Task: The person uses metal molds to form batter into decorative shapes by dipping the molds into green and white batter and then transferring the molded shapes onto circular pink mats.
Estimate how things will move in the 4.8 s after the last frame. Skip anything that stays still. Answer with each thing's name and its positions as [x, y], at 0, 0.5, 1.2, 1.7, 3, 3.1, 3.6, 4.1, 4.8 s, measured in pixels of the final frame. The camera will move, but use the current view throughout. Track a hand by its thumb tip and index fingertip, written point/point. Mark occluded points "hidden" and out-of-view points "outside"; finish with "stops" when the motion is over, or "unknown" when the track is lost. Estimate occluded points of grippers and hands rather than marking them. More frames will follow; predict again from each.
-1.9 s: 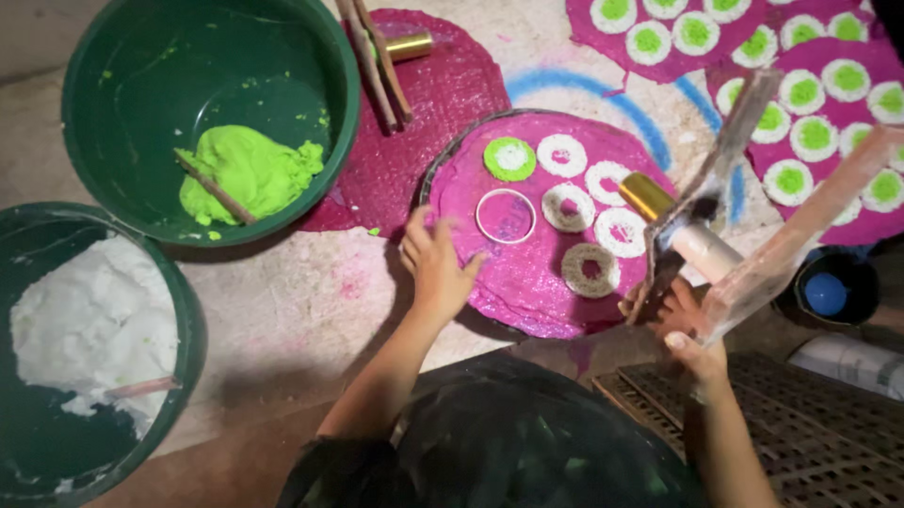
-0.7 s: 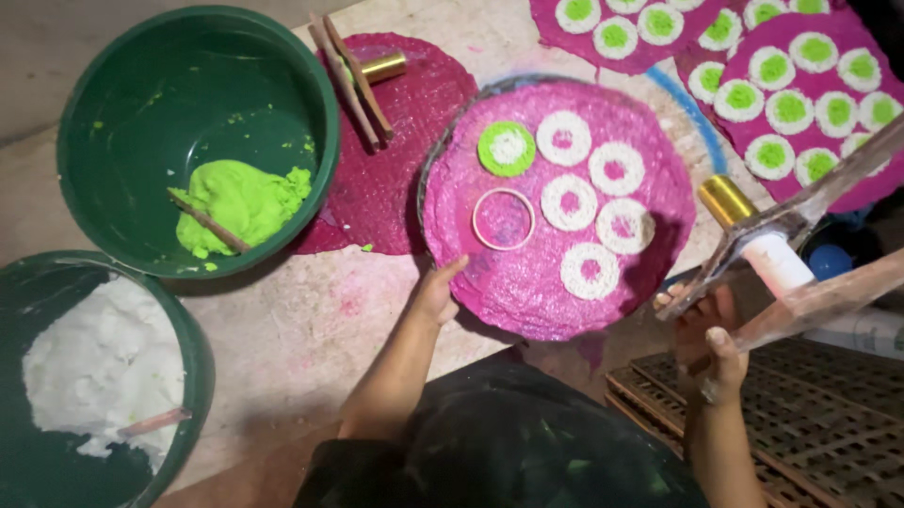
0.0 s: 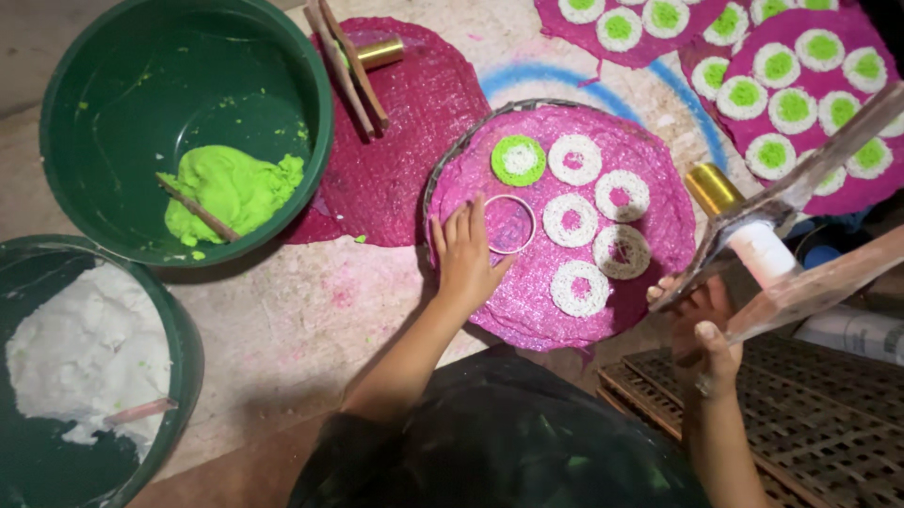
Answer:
wooden dough press with dark metal plate and brass nozzle: [759, 247] [669, 227] [544, 181] [511, 182] [694, 164] [698, 181] [708, 204] [552, 258] [541, 248]
thin pale pink ring mold: [506, 224] [511, 212] [485, 203] hidden [510, 213] [513, 218] [517, 267] [504, 278] [504, 278]
left hand: [516, 258]/[475, 192] [533, 230]/[484, 162] [414, 135]/[426, 105] [392, 135]/[402, 126] [529, 253]/[492, 174] [531, 248]/[496, 174] [531, 304]/[500, 231] [408, 185]/[457, 175] [430, 192]/[446, 199]
right hand: [704, 328]/[699, 266] [689, 316]/[657, 270] [607, 180]/[611, 198] [552, 180]/[579, 238] [772, 208]/[694, 200] [769, 227]/[688, 218] [777, 261]/[682, 247] [613, 259]/[606, 307] [583, 255]/[608, 284]

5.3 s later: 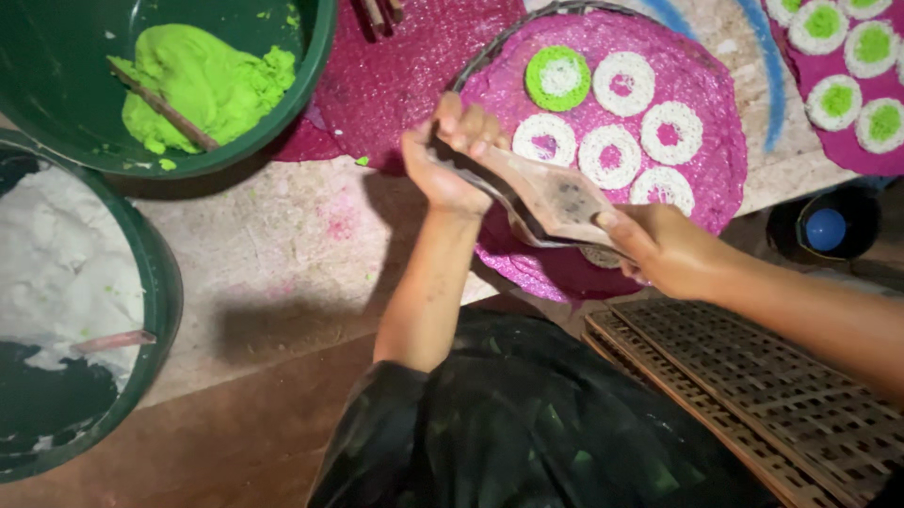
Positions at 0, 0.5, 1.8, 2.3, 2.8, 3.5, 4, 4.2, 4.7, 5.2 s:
wooden dough press with dark metal plate and brass nozzle: [554, 200] [729, 151] [795, 214] [723, 107] outside outside stops
green-stained wooden dough press with brass nozzle: [381, 14] [381, 14] [381, 14] [381, 14] [381, 14] outside [578, 83] [591, 86] [602, 80] [657, 45]
thin pale pink ring mold: [547, 214] [553, 208] [558, 213] [495, 182] [343, 245] [328, 242] [319, 240] stops
left hand: [429, 123]/[449, 133] [570, 234]/[560, 201] [555, 251]/[549, 176] [513, 232]/[459, 146] [373, 266]/[296, 223] [356, 205]/[298, 150] outside/[481, 5] outside/[499, 9] outside [508, 144]/[529, 92]
right hand: [607, 216]/[606, 246] [818, 204]/[741, 211] [844, 290]/[747, 263] [747, 168]/[686, 162] outside outside [630, 96]/[634, 158] [628, 101]/[624, 131] [637, 92]/[635, 123] [686, 79]/[665, 113]

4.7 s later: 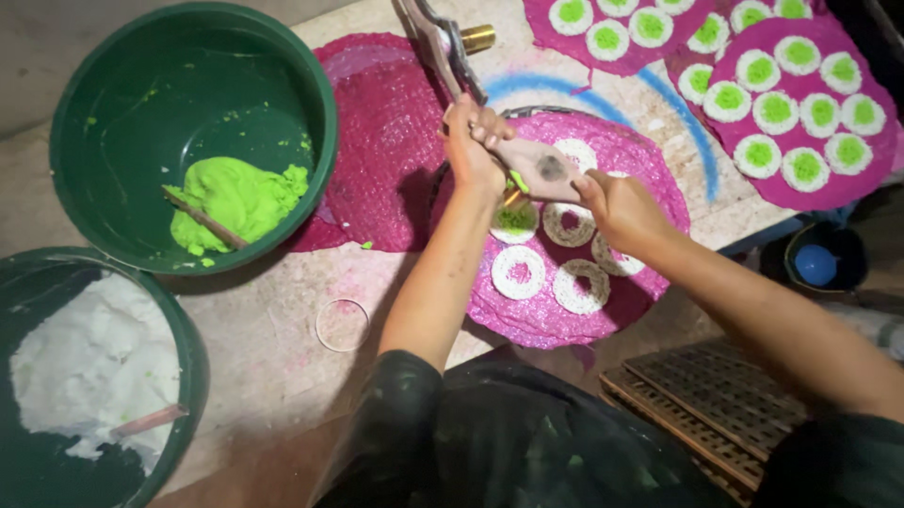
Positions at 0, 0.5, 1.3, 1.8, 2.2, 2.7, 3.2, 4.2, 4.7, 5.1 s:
green-stained wooden dough press with brass nozzle: [541, 172] [572, 143] [455, 435] outside outside outside outside [14, 442] outside outside
pinkish wooden spatula: [148, 421] [148, 421] [148, 421] [148, 421] [148, 421] [103, 365] [176, 362] outside outside [101, 341]
left hand: [463, 97]/[470, 121] [490, 225]/[503, 183] [462, 464]/[470, 445] outside outside outside outside outside outside outside
right hand: [580, 177]/[588, 200] [617, 164]/[612, 190] [504, 463]/[493, 366] outside/[233, 491] outside [93, 401]/[97, 409] [154, 399]/[133, 416] outside outside [25, 394]/outside

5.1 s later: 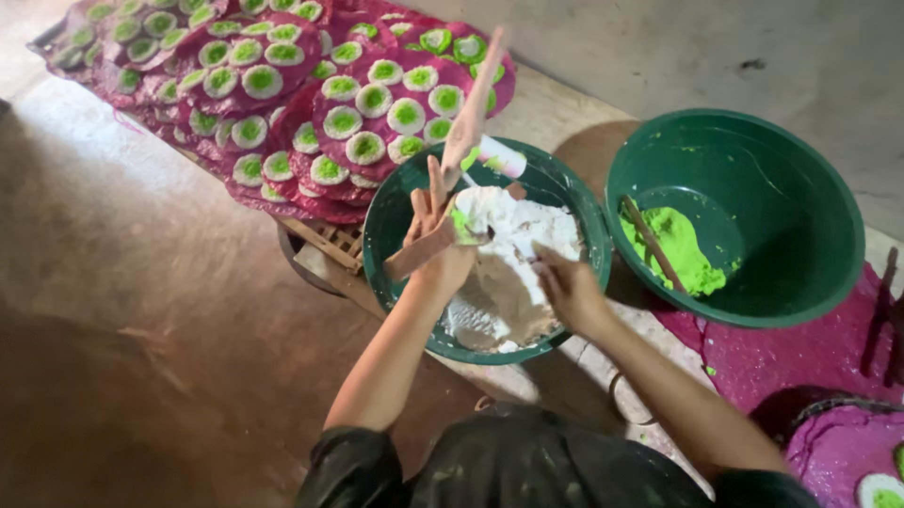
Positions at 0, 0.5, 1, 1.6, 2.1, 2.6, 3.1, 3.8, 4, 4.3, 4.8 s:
green-stained wooden dough press with brass nozzle: [455, 205] [411, 147] [641, 358] [829, 494] outside outside outside outside outside outside outside
pinkish wooden spatula: [544, 268] [533, 284] [522, 296] [509, 310] stops
small clump of green and white dough: hidden hidden hidden hidden hidden outside outside outside outside [824, 497] [875, 465]
left hand: [477, 230]/[476, 198] [428, 194]/[422, 175] [596, 385]/[600, 348] outside/[801, 497] outside outside outside/[893, 487] [842, 504]/[868, 485] [795, 429]/[825, 423] [718, 391]/[740, 394] [782, 282]/[779, 259]
right hand: [535, 267]/[532, 244] [528, 296]/[515, 274] [750, 396]/[765, 325] outside outside outside outside outside outside outside outside

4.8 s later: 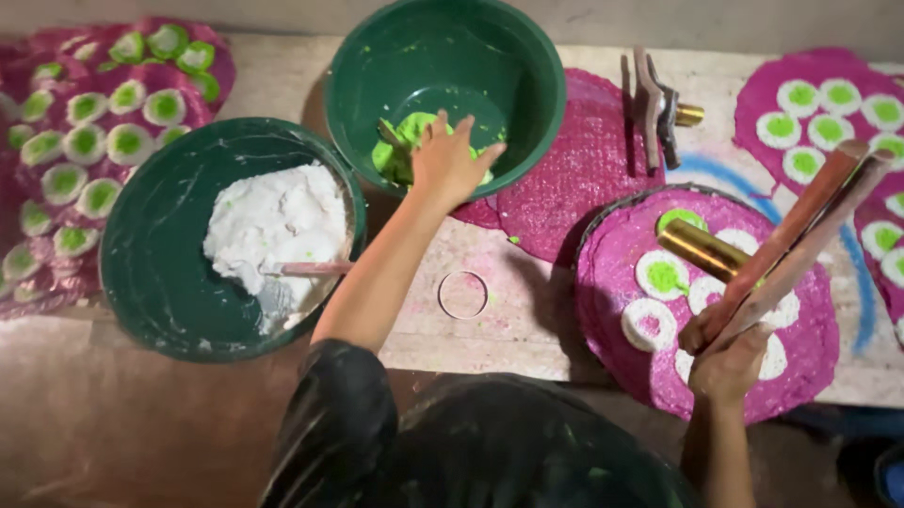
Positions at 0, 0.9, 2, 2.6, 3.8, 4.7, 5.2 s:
green-stained wooden dough press with brass nozzle: [774, 257] [739, 313] [541, 398] [529, 281] [522, 297] [443, 220] [354, 90]
brown wooden spatula: [393, 135] [393, 135] [393, 135] [393, 135] [393, 135] [393, 135] [402, 154]
small clump of green and white dough: [539, 274] [478, 153] [478, 153] [478, 153] [478, 153] hidden hidden
left hand: [496, 145]/[491, 126] [493, 284]/[498, 279] [491, 390]/[503, 363] [499, 329]/[519, 318] [490, 338]/[514, 316] [438, 264]/[439, 263] [370, 108]/[354, 93]
right hand: [775, 335]/[714, 332] [741, 373]/[677, 372] [609, 420]/[606, 384] [646, 245]/[643, 215] [618, 320]/[640, 291] [609, 197]/[553, 183] [436, 167]/[434, 156]

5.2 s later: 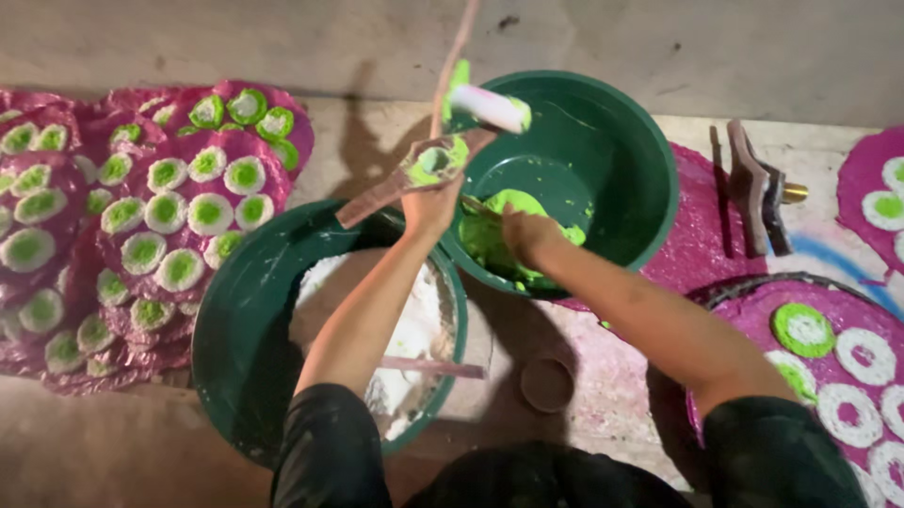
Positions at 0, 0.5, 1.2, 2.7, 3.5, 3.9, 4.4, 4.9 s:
green-stained wooden dough press with brass nozzle: [445, 148] [436, 152] [475, 170] [497, 181] [481, 128] [516, 134] [684, 450] [892, 479]
brown wooden spatula: [487, 213] [506, 196] [600, 220] [546, 203] [529, 193] [528, 260] stops
left hand: [462, 168]/[443, 150] [458, 164]/[438, 153] [495, 190]/[489, 164] [507, 193]/[507, 161] [491, 151]/[510, 125] [509, 174]/[514, 163] [636, 460]/[672, 409] outside/[896, 473]
right hand: [516, 223]/[512, 210] [520, 213]/[522, 217] [634, 238]/[609, 241] [571, 231]/[567, 215] [537, 216]/[535, 191] [600, 191]/[603, 142] outside outside/[903, 462]

